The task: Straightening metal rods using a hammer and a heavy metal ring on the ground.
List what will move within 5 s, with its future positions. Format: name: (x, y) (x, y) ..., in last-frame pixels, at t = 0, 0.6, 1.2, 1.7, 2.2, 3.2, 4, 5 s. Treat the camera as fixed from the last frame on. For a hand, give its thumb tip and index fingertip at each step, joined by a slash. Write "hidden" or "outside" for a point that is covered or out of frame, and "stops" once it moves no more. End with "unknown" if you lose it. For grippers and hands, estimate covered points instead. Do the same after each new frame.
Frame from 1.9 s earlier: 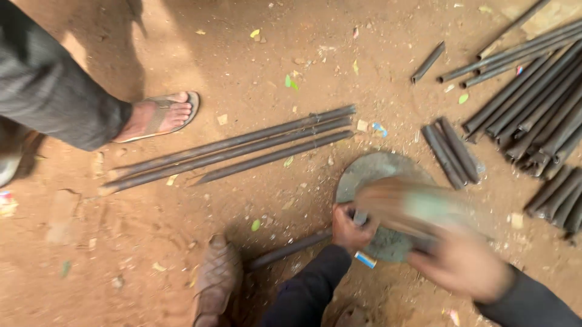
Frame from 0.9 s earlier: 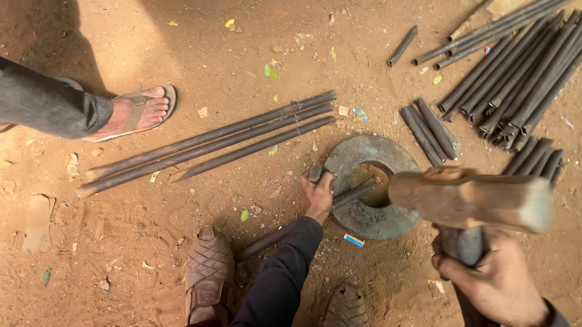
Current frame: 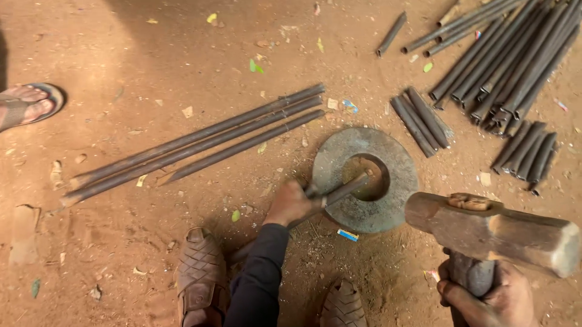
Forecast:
sledge hammer with dark handle: (480, 245) (460, 253) (500, 210) (378, 194) (401, 221) (403, 217) (399, 219) (407, 217)
steel chisel: (310, 192) (307, 180) (341, 197) (310, 178) (299, 204) (301, 204) hidden (306, 202)
dark metal rod: (303, 214) (288, 225) (288, 225) (288, 225) (300, 216) (307, 211) (318, 209) (309, 210)
left hand: (326, 205)/(310, 200) (319, 178)/(318, 177) (353, 196)/(345, 202) (324, 175)/(307, 172) (309, 219)/(298, 209) (309, 225)/(294, 214) (308, 234)/(294, 212) (313, 219)/(300, 196)
right hand: (446, 286)/(453, 258) (430, 299)/(435, 265) (461, 252)/(471, 218) (371, 240)/(378, 227) (409, 254)/(419, 237) (415, 253)/(417, 239) (378, 229)/(377, 214) (417, 253)/(419, 235)

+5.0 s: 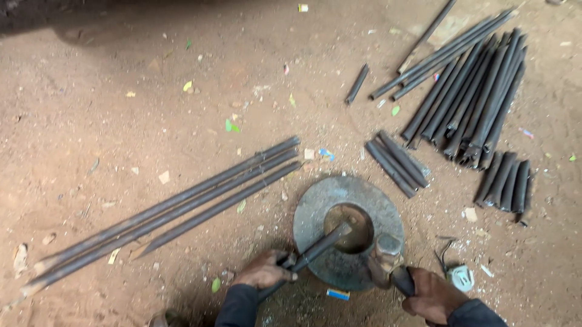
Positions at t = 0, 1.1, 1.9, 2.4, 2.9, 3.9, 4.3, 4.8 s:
sledge hammer with dark handle: (391, 265) (387, 269) (388, 268) (391, 271) (388, 283) (373, 255) (410, 292) (425, 272)
steel chisel: (288, 261) (272, 249) (275, 248) (277, 247) (301, 246) (309, 246) (279, 228) (311, 233)
dark metal rod: (291, 270) (281, 283) stops
left hand: (296, 279)/(282, 254) (280, 241)/(281, 239) (281, 240)/(282, 237) (285, 240)/(286, 239) (310, 244)/(309, 248) (318, 246)/(299, 240) (283, 224)/(283, 224) (320, 234)/(303, 230)
right hand: (407, 306)/(407, 283) (402, 308)/(411, 298) (405, 310)/(411, 298) (404, 310)/(410, 300) (395, 323)/(401, 298) (392, 299)/(389, 261) outside/(412, 312) (416, 317)/(414, 281)

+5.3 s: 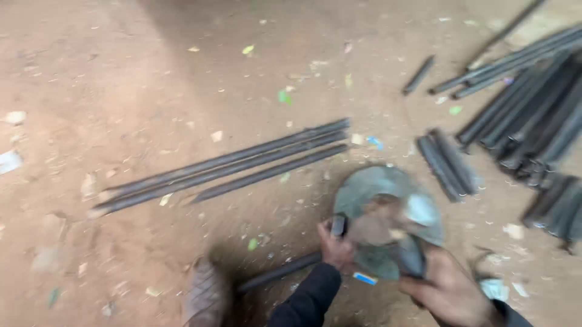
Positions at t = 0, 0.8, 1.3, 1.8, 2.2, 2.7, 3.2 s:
sledge hammer with dark handle: (400, 232) (456, 280) (464, 275) stops
steel chisel: (338, 225) (278, 197) stops
dark metal rod: (307, 261) (307, 261) (279, 186) (268, 158) (276, 163) (280, 164) (280, 167)
bunch of three long metal rods: (235, 166) (235, 166) (235, 166) (250, 148) (268, 153) (275, 154) (278, 156)
left hand: (357, 218)/(335, 208) (307, 242)/(294, 228) (275, 197)/(256, 187) (252, 176)/(231, 132) (249, 184)/(239, 145) (247, 188)/(238, 151) (248, 193)/(237, 168)
right hand: (409, 269)/(420, 257) (454, 323)/(467, 294) unknown

